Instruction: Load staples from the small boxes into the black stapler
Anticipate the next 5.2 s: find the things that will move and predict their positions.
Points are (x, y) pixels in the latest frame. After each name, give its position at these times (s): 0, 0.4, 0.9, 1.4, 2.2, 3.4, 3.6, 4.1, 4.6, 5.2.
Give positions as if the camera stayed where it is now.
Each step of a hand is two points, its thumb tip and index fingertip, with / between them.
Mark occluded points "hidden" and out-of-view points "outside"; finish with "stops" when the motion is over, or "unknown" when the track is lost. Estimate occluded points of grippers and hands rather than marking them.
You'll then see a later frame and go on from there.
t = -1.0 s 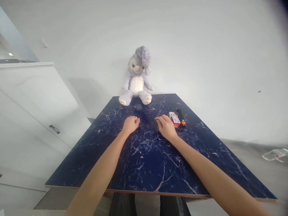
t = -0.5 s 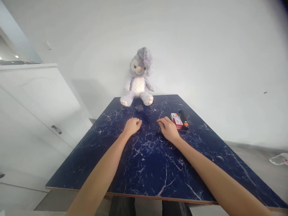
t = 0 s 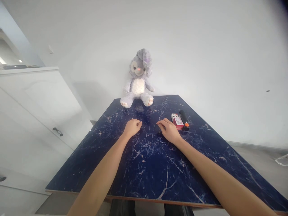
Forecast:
black stapler with orange button: (184, 120) (184, 120) (184, 120) (184, 120) (179, 115) (117, 122) (117, 122) (117, 123) (116, 125) (114, 124)
red and white staple box: (179, 122) (179, 122) (179, 122) (179, 122) (179, 122) (102, 119) (104, 119) (105, 120) (99, 119) hidden
small white patterned box: (175, 116) (175, 116) (175, 116) (175, 116) (175, 116) (115, 117) (116, 118) stops
left hand: (141, 122)/(138, 128) (142, 122)/(138, 128) (141, 122)/(138, 128) (141, 122)/(137, 128) (141, 125)/(136, 131) (113, 127)/(114, 120) (112, 127)/(113, 120) (111, 124)/(112, 123) (105, 121)/(106, 119) (112, 124)/(113, 125)
right hand: (161, 124)/(157, 125) (159, 126)/(155, 127) (158, 127)/(155, 127) (180, 114)/(185, 109) (177, 117)/(177, 122) (127, 123)/(124, 119) (129, 122)/(126, 118) (130, 123)/(127, 119) (131, 122)/(129, 119) (129, 121)/(129, 120)

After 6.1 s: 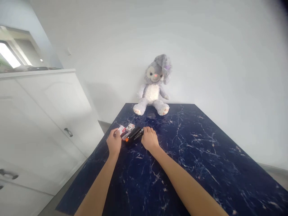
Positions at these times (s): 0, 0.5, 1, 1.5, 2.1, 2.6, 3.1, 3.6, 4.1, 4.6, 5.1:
black stapler with orange button: (134, 135) (134, 140) (135, 142) (135, 141) (142, 147) (142, 147) (142, 147) (142, 147) (139, 145) (137, 143) (136, 141)
red and white staple box: (122, 130) (122, 127) (122, 126) (125, 128) (129, 128) (137, 131) (138, 130) (137, 130) (142, 130) (139, 129) (127, 133)
left hand: (117, 132)/(117, 129) (119, 130)/(119, 124) (120, 129)/(119, 124) (121, 131)/(122, 125) (124, 130)/(127, 125) (132, 132)/(135, 129) (133, 133)/(135, 128) (135, 131)/(136, 127) (141, 136)/(140, 129) (137, 134)/(137, 127) (130, 136)/(129, 133)
right hand: (145, 135)/(143, 130) (144, 132)/(144, 131) (144, 137)/(143, 131) (147, 136)/(144, 130) (148, 127)/(147, 125) (147, 127)/(146, 124) (148, 126)/(147, 125) (145, 128)/(143, 128) (146, 128)/(145, 126) (144, 132)/(142, 127) (145, 135)/(148, 123)

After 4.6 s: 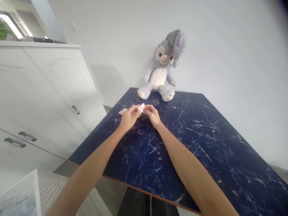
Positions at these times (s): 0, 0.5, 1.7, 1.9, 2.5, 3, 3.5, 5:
black stapler with orange button: (139, 115) (137, 114) (137, 115) (139, 117) (141, 118) (141, 118) (137, 119) (135, 109)
red and white staple box: (141, 108) (129, 111) hidden hidden (131, 115) (133, 115) (127, 104) (135, 115)
left hand: (139, 111)/(139, 105) (131, 113)/(131, 111) (130, 114)/(132, 114) (131, 117)/(136, 115) (131, 117)/(133, 114) (133, 119)/(134, 113) (128, 108)/(122, 100) (138, 114)/(136, 112)
right hand: (146, 110)/(144, 107) (146, 115)/(150, 105) (145, 116)/(145, 108) (149, 116)/(147, 109) (148, 116)/(144, 110) (147, 117)/(144, 111) (139, 125)/(141, 117) (155, 111)/(154, 109)

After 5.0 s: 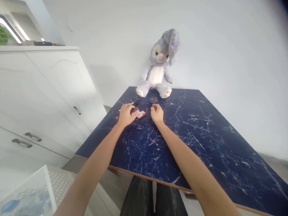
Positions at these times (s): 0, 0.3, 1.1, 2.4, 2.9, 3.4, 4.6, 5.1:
black stapler with orange button: (135, 106) (140, 110) (155, 122) (163, 120) stops
red and white staple box: (135, 112) (135, 113) (149, 127) (172, 140) stops
right hand: (153, 108)/(152, 106) (157, 112)/(156, 110) (171, 115)/(167, 114) (169, 122)/(169, 123) (170, 123)/(169, 114) (186, 117)/(185, 109) (175, 117)/(171, 115) (172, 124)/(172, 123)

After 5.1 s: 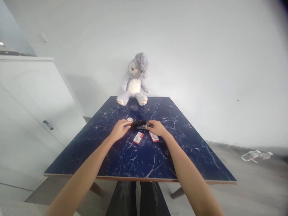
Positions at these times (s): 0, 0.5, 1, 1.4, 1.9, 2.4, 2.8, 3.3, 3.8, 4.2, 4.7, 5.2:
black stapler with orange button: (140, 124) (137, 126) (134, 129) stops
red and white staple box: (139, 138) (139, 138) (136, 136) (137, 128) (137, 125) (133, 120) (134, 121) (131, 119) (132, 121) stops
left hand: (130, 126)/(132, 123) (128, 125)/(128, 116) (116, 125)/(117, 117) (116, 121)/(118, 114) (132, 123)/(134, 119) (129, 121)/(129, 118) (129, 120)/(129, 119) (125, 118)/(126, 117) (128, 119)/(127, 120) (128, 120)/(127, 120) (129, 121)/(128, 120) (130, 122)/(130, 118)
right hand: (147, 127)/(148, 126) (147, 129)/(144, 130) (141, 137)/(134, 134) (137, 133)/(137, 118) (137, 130)/(136, 119) (138, 125)/(139, 119) (139, 127)/(139, 122) (137, 125)/(135, 123) (138, 125)/(137, 125) (138, 126)/(138, 125) (137, 126)/(138, 123) (137, 128)/(136, 123)

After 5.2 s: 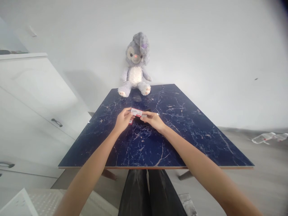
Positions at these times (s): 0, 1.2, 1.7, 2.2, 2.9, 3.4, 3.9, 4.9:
red and white staple box: (136, 113) (136, 112) (137, 113) (138, 113) (138, 113) (137, 113) (134, 118) (147, 127)
silver strip of staples: hidden hidden hidden hidden hidden hidden (156, 103) (156, 109)
left hand: (134, 113)/(133, 109) (132, 112)/(130, 112) (133, 111)/(131, 112) (134, 112)/(131, 114) (137, 115)/(134, 109) (134, 112)/(131, 109) (130, 114)/(134, 111) (142, 125)/(144, 126)
right hand: (141, 118)/(140, 114) (142, 117)/(143, 118) (144, 117)/(142, 115) (144, 116)/(141, 116) (143, 115)/(139, 116) (141, 117)/(141, 118) (157, 106)/(155, 104) (158, 110)/(156, 109)

